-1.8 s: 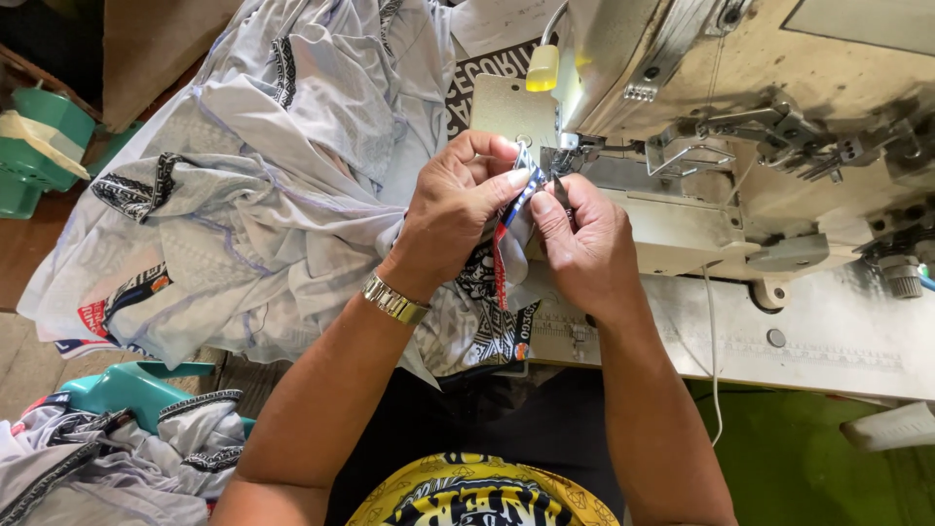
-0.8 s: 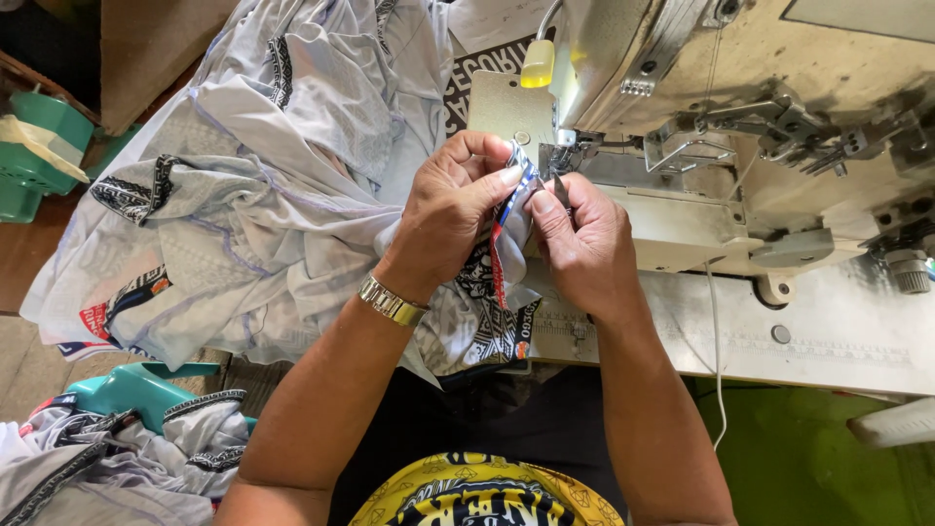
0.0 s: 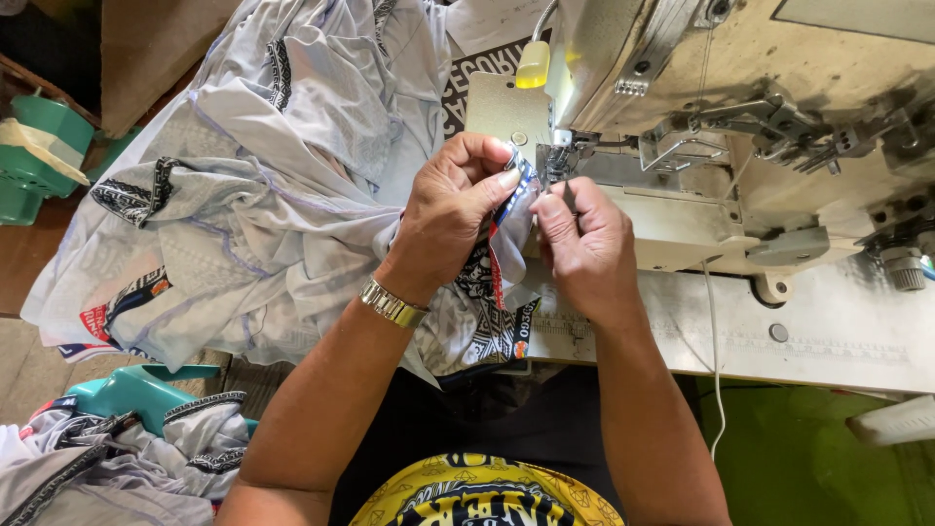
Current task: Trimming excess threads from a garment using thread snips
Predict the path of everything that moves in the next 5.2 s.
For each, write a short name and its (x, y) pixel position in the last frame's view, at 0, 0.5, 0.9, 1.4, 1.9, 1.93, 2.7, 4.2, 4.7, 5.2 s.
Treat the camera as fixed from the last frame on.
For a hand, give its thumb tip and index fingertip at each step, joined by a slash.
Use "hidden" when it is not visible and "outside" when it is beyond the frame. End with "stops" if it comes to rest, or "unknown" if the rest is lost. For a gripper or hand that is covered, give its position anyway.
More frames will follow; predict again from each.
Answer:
white jersey with patterned trim: (314, 215) (314, 215) (313, 215) (318, 218) (316, 217) (316, 217) (311, 213) (296, 224) stops
dark metal thread snips: (571, 203) (567, 201) (590, 203) (592, 215) (599, 211) (597, 211) (598, 245) (566, 290) stops
left hand: (515, 171)/(507, 154) (519, 171)/(510, 156) (525, 174)/(515, 158) (524, 178)/(512, 164) (528, 191)/(514, 177) (529, 191)/(514, 178) (507, 240)/(490, 230) (505, 300)/(502, 285) (473, 276)/(470, 288) (505, 301)/(517, 299)
right hand: (545, 197)/(538, 218) (549, 195)/(538, 218) (574, 197)/(553, 210) (555, 204)/(564, 188) (561, 194)/(557, 208) (561, 196)/(556, 211) (557, 233)/(558, 244) (536, 294)/(533, 296) stops

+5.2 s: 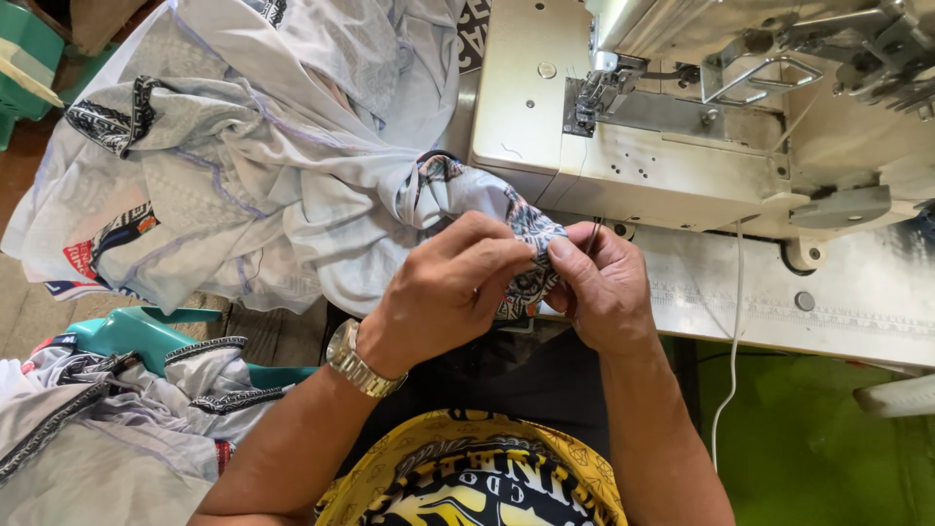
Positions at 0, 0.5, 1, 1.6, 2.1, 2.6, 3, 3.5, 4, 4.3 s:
dark metal thread snips: (592, 241) (589, 254) (584, 262) (602, 239) (597, 242) (592, 244) (590, 246) (591, 244) (594, 248) (596, 253)
left hand: (527, 254)/(541, 251) (505, 240)/(515, 243) (519, 239)/(530, 238) (532, 211)/(539, 207) (540, 211)/(555, 207) (537, 238)/(552, 233) (533, 232)/(543, 234) (544, 242)/(547, 226) (530, 226)/(528, 241) (530, 220)/(534, 231)
right hand: (557, 252)/(551, 255) (545, 255)/(540, 253) (535, 249)/(533, 240) (562, 233)/(560, 223) (563, 232)/(554, 237) (556, 236)/(553, 243) (552, 238)/(546, 249) (555, 231)/(551, 242) (548, 239)/(547, 253) (440, 401)/(408, 387)

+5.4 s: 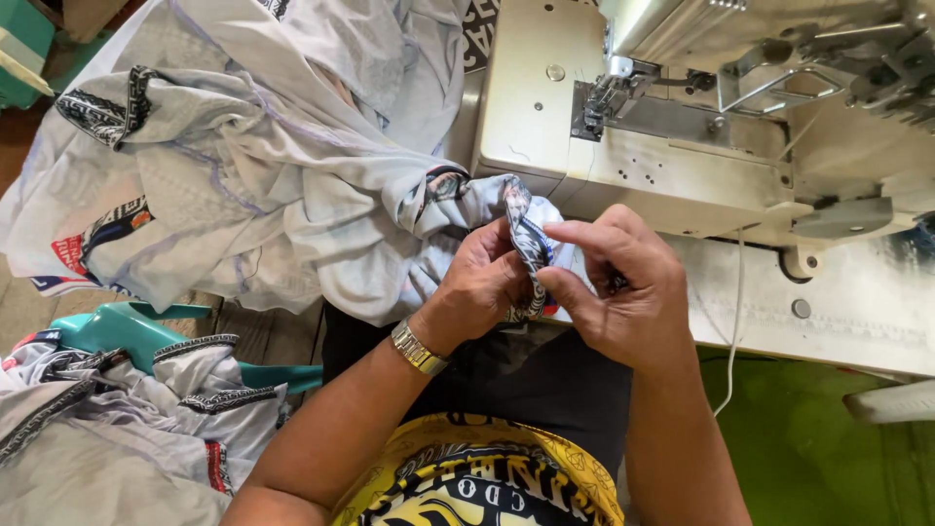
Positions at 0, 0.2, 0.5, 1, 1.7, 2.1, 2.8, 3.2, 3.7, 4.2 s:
white jersey with patterned trim: (295, 156) (292, 158) (295, 155) (300, 156) (297, 151) (320, 157) (318, 144) stops
dark metal thread snips: (615, 279) (605, 274) (621, 261) (626, 290) (590, 274) (619, 240) (605, 149) (633, 128) (609, 142) (605, 143)
left hand: (537, 252)/(537, 242) (541, 242)/(543, 236) (534, 243)/(540, 236) (515, 253)/(526, 258) (522, 204)/(525, 229) (563, 93)/(561, 104) (556, 105)/(561, 117) (555, 102)/(558, 119) (554, 101)/(557, 119) (565, 99)/(563, 120)
right hand: (536, 268)/(546, 222) (540, 252)/(542, 241) (575, 241)/(572, 245) (574, 266)/(575, 285) (579, 276)/(545, 243) (620, 207)/(576, 213) (594, 145)/(573, 157) (617, 129)/(596, 124) (593, 139)/(579, 158) (588, 142)/(576, 160)

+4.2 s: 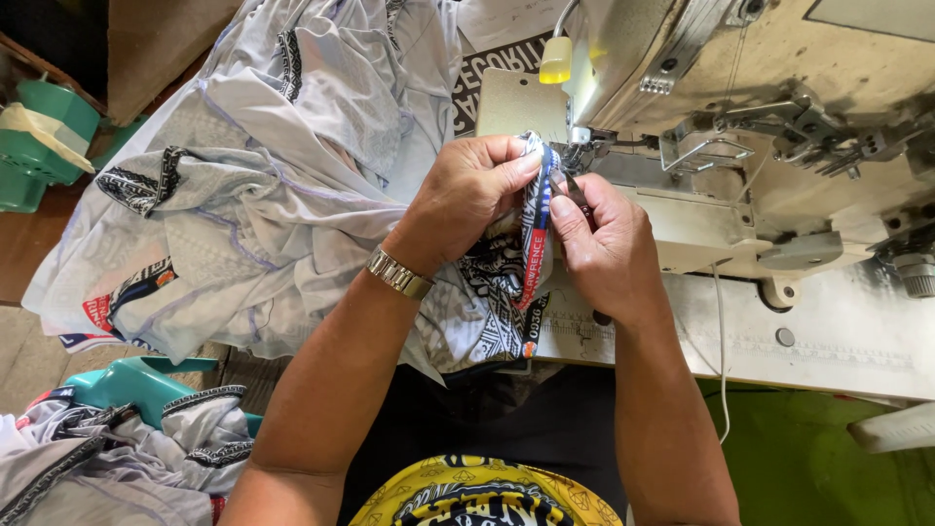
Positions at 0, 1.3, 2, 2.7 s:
dark metal thread snips: (577, 196) (578, 193) (578, 210) (609, 199)
right hand: (562, 196)/(553, 211) (562, 193)/(556, 216) (553, 215)/(554, 252) (577, 189)/(577, 201)

